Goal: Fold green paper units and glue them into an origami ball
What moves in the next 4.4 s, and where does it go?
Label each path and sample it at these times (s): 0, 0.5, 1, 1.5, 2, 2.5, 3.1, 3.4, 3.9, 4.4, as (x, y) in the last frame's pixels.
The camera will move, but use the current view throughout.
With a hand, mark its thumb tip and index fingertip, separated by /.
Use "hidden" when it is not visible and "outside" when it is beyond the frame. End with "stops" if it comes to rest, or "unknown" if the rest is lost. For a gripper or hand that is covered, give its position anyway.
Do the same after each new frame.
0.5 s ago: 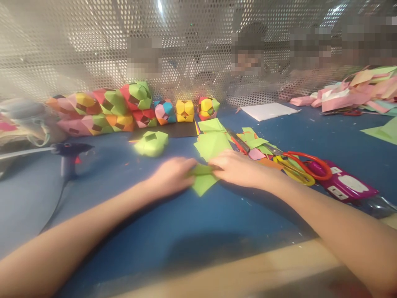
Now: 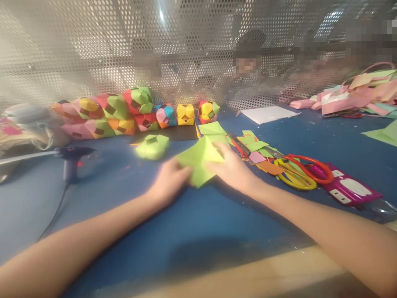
green paper folding unit: (200, 161) (202, 176) (202, 183) (201, 174) (200, 175) (198, 164) (201, 170) (202, 178) (203, 185) (198, 180)
left hand: (191, 169)/(194, 166) (187, 175)/(193, 170) (189, 178)/(197, 176) (189, 169)/(192, 166) (193, 168)/(191, 164) (187, 165)/(189, 157) (190, 161)/(193, 160) (197, 167)/(198, 171) (201, 172)/(196, 182) (196, 169)/(192, 177)
right hand: (207, 163)/(208, 145) (214, 173)/(208, 172) (215, 174)/(203, 176) (209, 166)/(201, 158) (207, 167)/(202, 159) (209, 156)/(209, 146) (209, 157)/(212, 149) (205, 163)/(206, 163) (206, 166)/(204, 170) (207, 171)/(201, 166)

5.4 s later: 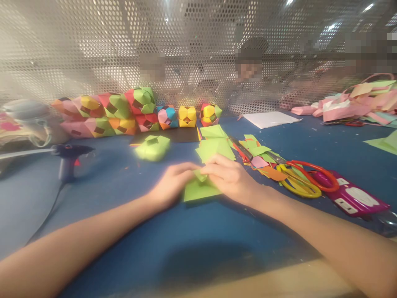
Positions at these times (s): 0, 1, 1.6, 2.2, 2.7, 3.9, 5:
green paper folding unit: (200, 187) (201, 186) (197, 179) (201, 183) (202, 179) (199, 184) (202, 173)
left hand: (196, 174)/(205, 174) (203, 175)/(205, 170) (198, 168)/(198, 171) (202, 173)/(199, 175) (206, 168)/(201, 174) (201, 173)/(203, 175) (197, 165)/(193, 164)
right hand: (210, 172)/(199, 179) (208, 171)/(199, 169) (204, 173)/(205, 171) (207, 171)/(207, 176) (206, 165)/(212, 172) (203, 169)/(209, 177) (205, 161)/(209, 163)

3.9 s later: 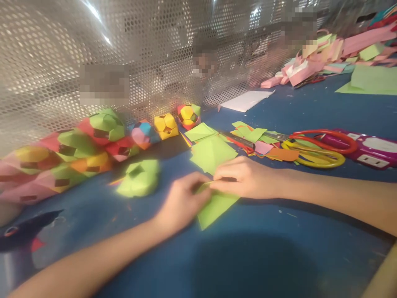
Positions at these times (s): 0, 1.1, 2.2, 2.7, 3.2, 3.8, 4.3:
green paper folding unit: (215, 204) (211, 188) (216, 191) (212, 189) (212, 193) (212, 189) (203, 180)
left hand: (210, 189)/(213, 189) (202, 179)/(196, 181) (210, 179)/(208, 176) (205, 175)/(205, 179) (206, 175)/(204, 183) (204, 177)/(203, 179) (195, 176)/(198, 175)
right hand: (213, 184)/(222, 190) (209, 172)/(215, 172) (211, 174)/(209, 173) (208, 173)/(211, 178) (208, 174)/(212, 178) (209, 176)/(218, 182) (209, 175)/(214, 179)

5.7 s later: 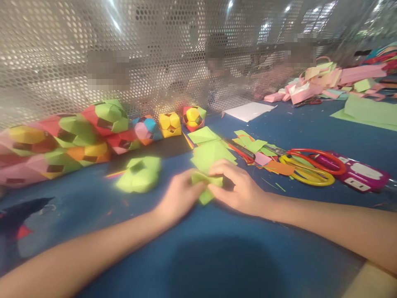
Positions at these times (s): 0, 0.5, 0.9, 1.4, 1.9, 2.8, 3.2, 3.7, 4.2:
left hand: (206, 182)/(208, 184) (208, 182)/(210, 185) (205, 185)/(209, 188) (207, 185)/(211, 187) (208, 179)/(208, 184) (202, 174)/(205, 178) (201, 175)/(203, 176) (205, 176)/(206, 184) (207, 178)/(209, 185)
right hand: (212, 182)/(211, 181) (214, 179)/(211, 182) (218, 182)/(215, 188) (212, 177)/(214, 183) (211, 177)/(214, 183) (210, 178)/(212, 179) (212, 175)/(222, 183) (213, 173)/(215, 182) (213, 174)/(214, 182)

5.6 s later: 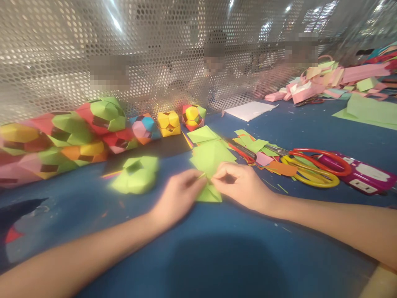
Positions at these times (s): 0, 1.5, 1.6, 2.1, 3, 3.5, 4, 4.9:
green paper folding unit: (209, 190) (206, 191) (205, 191) (206, 192) (206, 192) (209, 191) (214, 197) (208, 187)
left hand: (207, 179)/(208, 185) (202, 184)/(204, 184) (199, 185)/(202, 185) (198, 186)/(203, 182) (201, 188)/(207, 187) (198, 191)/(206, 186) (204, 197)/(213, 192) (199, 189)/(208, 185)
right hand: (215, 180)/(220, 188) (211, 181)/(214, 186) (209, 185)/(212, 184) (213, 180)/(223, 192) (211, 182)/(222, 194) (215, 172)/(210, 176) (209, 159)/(209, 164) (207, 156)/(204, 163)

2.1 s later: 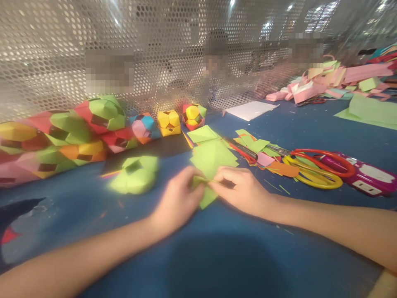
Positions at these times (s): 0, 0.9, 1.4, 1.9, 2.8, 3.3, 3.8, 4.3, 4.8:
green paper folding unit: (206, 192) (206, 192) (209, 192) (214, 198) (209, 188) (190, 186) (177, 202) (169, 208) (169, 212)
left hand: (199, 187)/(204, 182) (201, 188)/(207, 187) (198, 191)/(206, 187) (205, 198)/(213, 193) (200, 190)/(208, 185) (182, 190)/(189, 181) (172, 213)/(175, 200) (173, 211)/(169, 204) (110, 205)/(115, 200)
right hand: (214, 180)/(224, 193) (212, 182)/(223, 195) (216, 173)/(211, 176) (210, 159)/(209, 164) (208, 156)/(205, 163) (208, 154)/(203, 159) (267, 97)/(262, 106) (223, 118)/(225, 130) (169, 177)/(151, 154)

